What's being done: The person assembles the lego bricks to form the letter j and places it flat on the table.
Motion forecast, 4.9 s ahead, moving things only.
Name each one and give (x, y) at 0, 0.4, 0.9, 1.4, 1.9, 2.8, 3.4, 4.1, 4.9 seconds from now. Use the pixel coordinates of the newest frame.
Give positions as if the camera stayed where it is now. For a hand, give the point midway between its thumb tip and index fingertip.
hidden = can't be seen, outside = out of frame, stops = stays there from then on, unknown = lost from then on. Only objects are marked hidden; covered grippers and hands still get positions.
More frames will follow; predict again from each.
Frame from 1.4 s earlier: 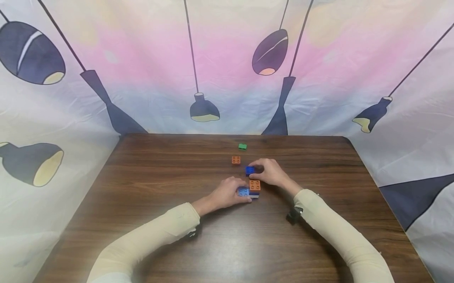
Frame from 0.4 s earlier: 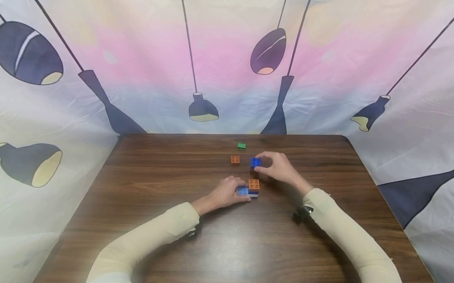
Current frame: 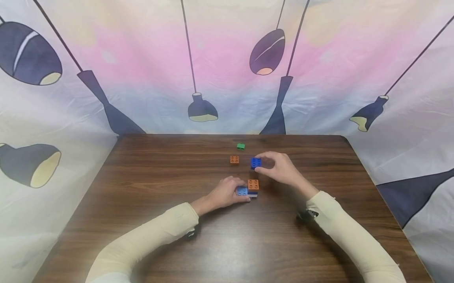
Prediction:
dark blue square lego brick: (256, 163) (256, 168) (255, 176) (254, 178) (254, 181) stops
right hand: (250, 163) (250, 168) (248, 177) (248, 179) (247, 183) (247, 183) (247, 183) (246, 184) (250, 180)

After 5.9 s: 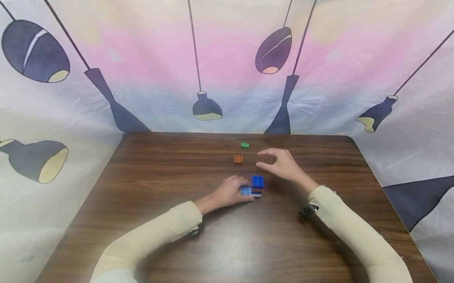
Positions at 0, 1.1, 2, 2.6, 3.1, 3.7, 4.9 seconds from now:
orange square lego brick: (238, 159) (238, 159) (238, 159) (245, 157) (250, 156) (253, 157) (259, 171)
right hand: (252, 159) (237, 159) (232, 160) (239, 157) (244, 157) (246, 157) (252, 172)

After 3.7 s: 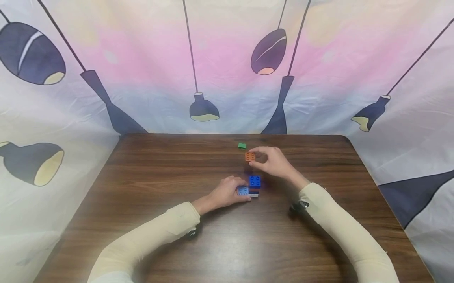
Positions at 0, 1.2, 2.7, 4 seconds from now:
orange square lego brick: (250, 157) (255, 170) (255, 178) (255, 178)
right hand: (243, 157) (249, 172) (249, 180) (250, 183)

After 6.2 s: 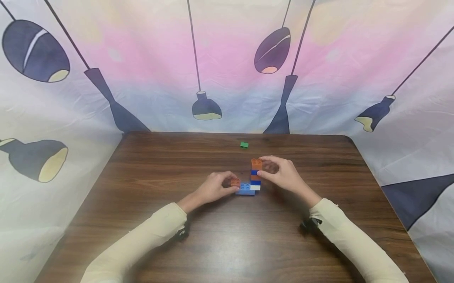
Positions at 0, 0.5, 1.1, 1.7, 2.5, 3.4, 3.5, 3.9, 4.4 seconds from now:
dark blue square lego brick: (255, 173) (254, 166) stops
right hand: (253, 167) (252, 161) (252, 160) (250, 160) (249, 161) (253, 153) (252, 150) (246, 145) (240, 146)

